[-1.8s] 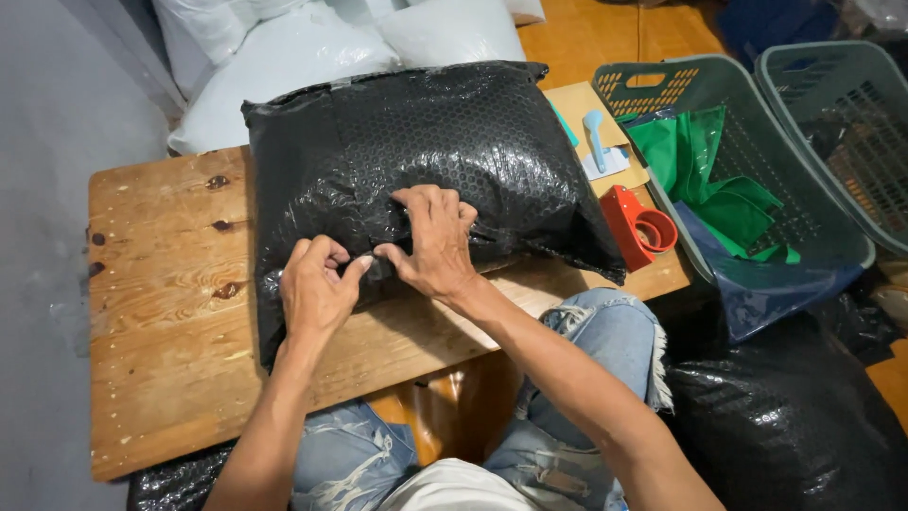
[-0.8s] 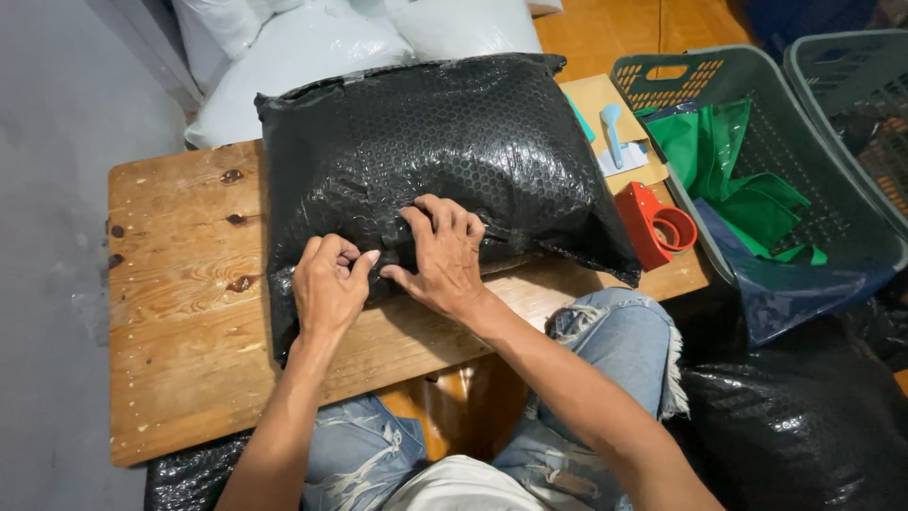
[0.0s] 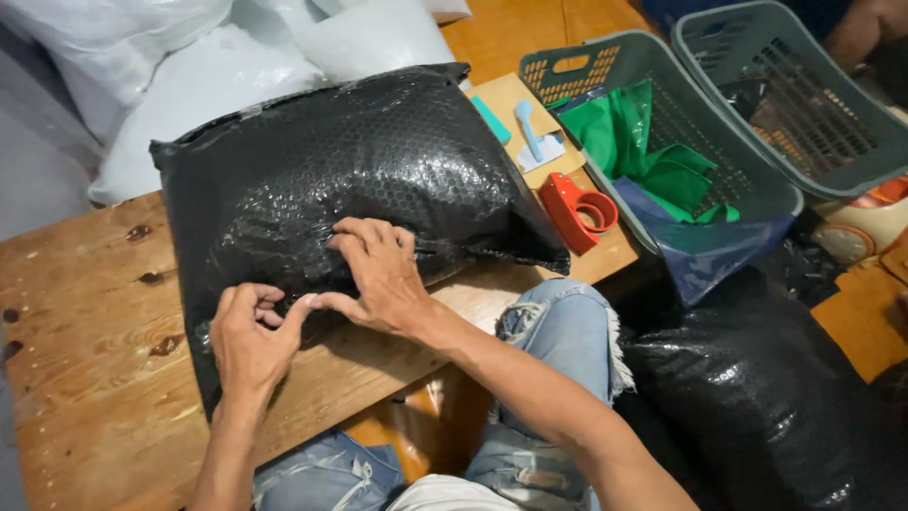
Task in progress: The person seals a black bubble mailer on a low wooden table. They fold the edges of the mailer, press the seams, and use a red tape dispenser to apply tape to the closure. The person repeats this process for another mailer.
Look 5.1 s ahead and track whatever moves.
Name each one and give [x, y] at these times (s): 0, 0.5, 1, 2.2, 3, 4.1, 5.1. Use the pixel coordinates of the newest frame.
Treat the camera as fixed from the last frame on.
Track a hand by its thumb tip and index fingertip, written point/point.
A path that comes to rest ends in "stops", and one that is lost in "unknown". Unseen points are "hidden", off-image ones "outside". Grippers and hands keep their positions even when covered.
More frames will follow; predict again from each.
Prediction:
black bubble mailer: [348, 192] [346, 203] [326, 195] [313, 190] [309, 190] [316, 189] [289, 209]
left hand: [310, 303]/[280, 298] [217, 325]/[168, 319] [246, 346]/[234, 347] [266, 378]/[210, 354] [269, 367]/[238, 369] [273, 384]/[256, 379] [227, 417]/[229, 404]
right hand: [312, 302]/[330, 245] [393, 245]/[415, 190] [369, 221]/[384, 152] [282, 388]/[282, 386] [274, 406]/[277, 404] [295, 363]/[304, 365] [252, 404]/[255, 404]

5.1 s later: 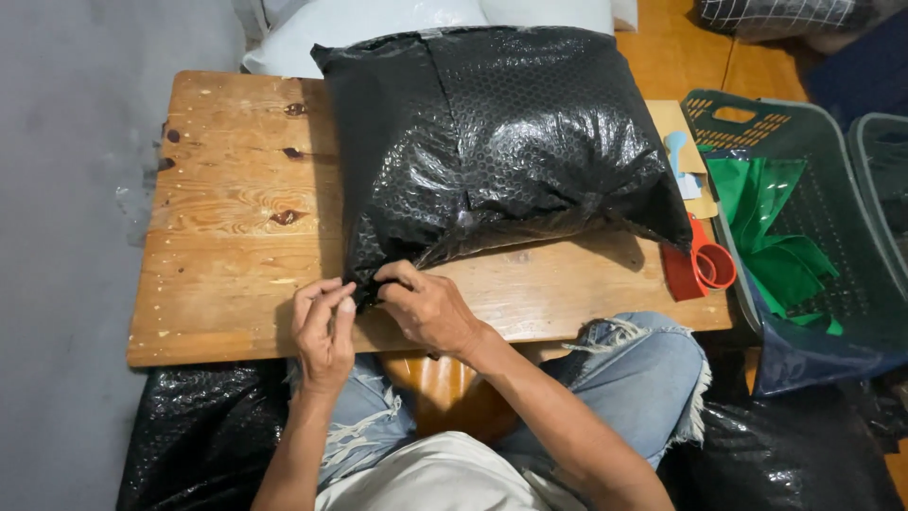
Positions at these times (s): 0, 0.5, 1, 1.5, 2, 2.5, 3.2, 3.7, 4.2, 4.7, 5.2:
black bubble mailer: [490, 145] [483, 145] [486, 142] [484, 142] [485, 142] [486, 142] [488, 144] [493, 143] [493, 143] [495, 149] [457, 161]
left hand: [350, 298]/[356, 288] [366, 305]/[359, 301] [361, 305]/[361, 295] [357, 302]/[354, 296] [357, 286]/[337, 275] [357, 288]/[350, 288] [367, 305]/[368, 298] [367, 278]/[339, 264] [374, 305]/[350, 277] [356, 304]/[349, 292] [325, 310]/[317, 305]
right hand: [381, 296]/[385, 298] [377, 305]/[378, 292] [368, 292]/[373, 302] [359, 293]/[368, 297] [373, 280]/[361, 279] [360, 300]/[371, 312] [392, 284]/[388, 279] [378, 290]/[385, 297] [363, 277]/[368, 275] [462, 293]/[469, 281] [711, 279]/[728, 267]

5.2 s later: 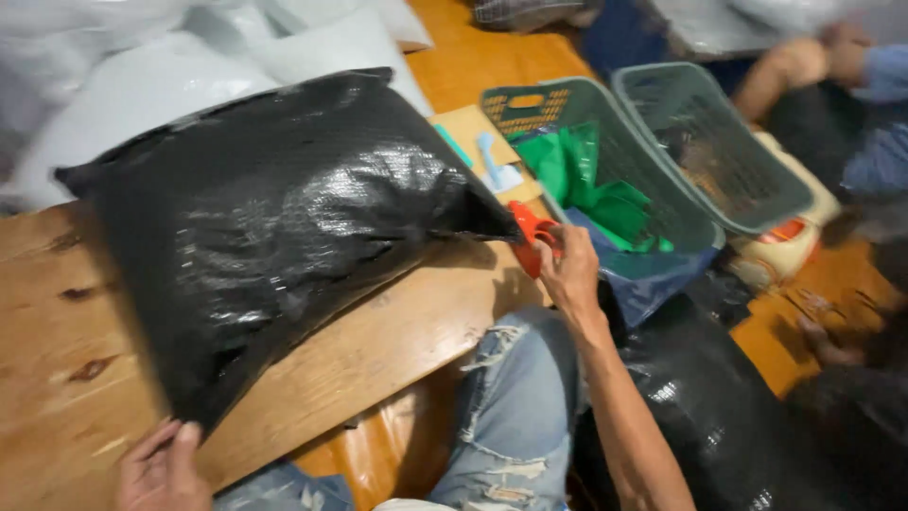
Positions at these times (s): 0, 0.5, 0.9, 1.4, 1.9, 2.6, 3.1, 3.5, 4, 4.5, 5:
black bubble mailer: [277, 220] [295, 216] [286, 214] [291, 219] [279, 217] [292, 207] stops
red tape dispenser: [532, 237] [532, 237] [532, 237] [545, 225] [552, 301] [389, 478] [372, 490] [360, 496] [368, 501] [370, 499] [367, 486]
left hand: [184, 437]/[172, 436] [175, 470]/[159, 468] [187, 467]/[178, 462] [186, 432]/[174, 425] [186, 435]/[172, 419] [250, 484]/[296, 432] [301, 465]/[293, 425] [290, 466]/[295, 431] [234, 465]/[293, 430] [187, 480]/[289, 423] [232, 472]/[287, 420]
right hand: [542, 247]/[550, 231] [302, 272]/[312, 245] [385, 268]/[404, 245] [519, 247]/[549, 230] [561, 322]/[551, 309] [404, 509]/[395, 491] outside/[379, 500] outside outside/[363, 508] outside/[370, 509] outside/[367, 490]

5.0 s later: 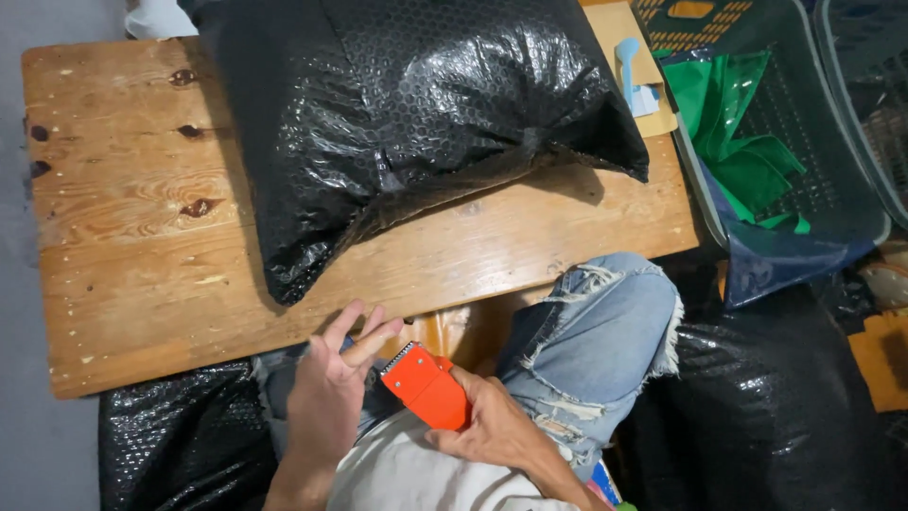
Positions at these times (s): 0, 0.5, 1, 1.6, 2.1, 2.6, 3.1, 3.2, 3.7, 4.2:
red tape dispenser: [426, 387] [427, 383] [436, 387] [718, 182] [665, 198] stops
piece of clear tape: hidden hidden hidden hidden hidden hidden [417, 351] [412, 344] [433, 340] [412, 349]
left hand: [313, 338]/[364, 307] [402, 376]/[366, 301] [405, 374]/[415, 347] [357, 353]/[341, 308] [311, 365]/[400, 287] [309, 388]/[377, 287] [354, 392]/[366, 306] [369, 428]/[361, 307] [372, 385]/[294, 300] [401, 344]/[370, 294]
right hand: [436, 436]/[426, 392] [436, 434]/[436, 402] [445, 431]/[437, 410] [687, 202]/[711, 202] [666, 201]/[700, 203] [439, 324]/[414, 305] [423, 334]/[423, 320] [423, 338]/[424, 323] [438, 342]/[457, 301] [416, 347]/[439, 287]

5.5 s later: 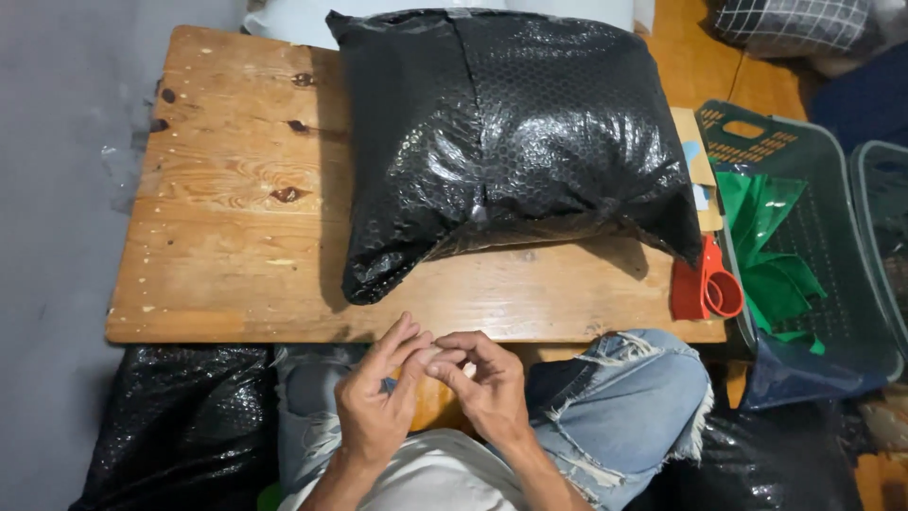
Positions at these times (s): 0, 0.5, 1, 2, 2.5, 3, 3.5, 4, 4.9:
black bubble mailer: [508, 135] [508, 135] [508, 135] [505, 135] [497, 129] [493, 122] [487, 125] [486, 122] [485, 129]
piece of clear tape: [430, 358] [427, 355] [450, 351] [439, 349] [377, 282] [346, 280] stops
left hand: [424, 364]/[410, 321] [422, 359]/[418, 339] [431, 368]/[390, 303] [362, 282]/[353, 275] [350, 278]/[340, 275] [343, 281]/[342, 267] [341, 281]/[339, 265] [354, 287]/[331, 279] [348, 294]/[340, 272]
right hand: [433, 371]/[439, 347] [434, 362]/[439, 324] [462, 351]/[474, 313] [457, 355]/[475, 314] [383, 286]/[389, 238] [356, 276]/[339, 219] [353, 281]/[329, 224] [347, 278]/[310, 236] [345, 278]/[335, 254]

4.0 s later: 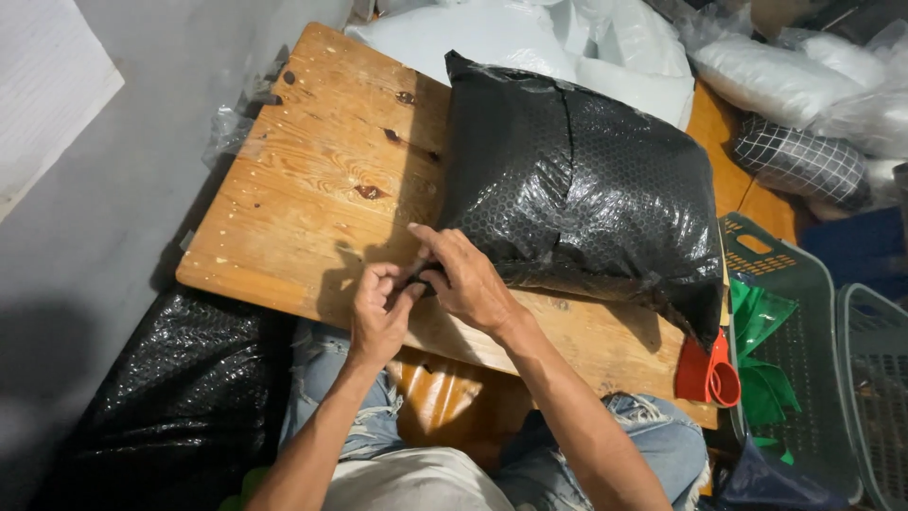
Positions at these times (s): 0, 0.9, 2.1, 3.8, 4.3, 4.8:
black bubble mailer: [575, 185] [570, 190] [591, 194] [583, 200] [598, 220] [595, 218]
left hand: [421, 286]/[404, 273] [413, 291]/[411, 270] [433, 269]/[425, 242] [574, 276]/[584, 213] [624, 362]/[660, 346] [633, 334]/[653, 336]
right hand: [424, 276]/[413, 230] [423, 275]/[422, 252] [494, 315]/[500, 297] [635, 362]/[623, 368] [633, 370]/[639, 374] [628, 376]/[638, 378]

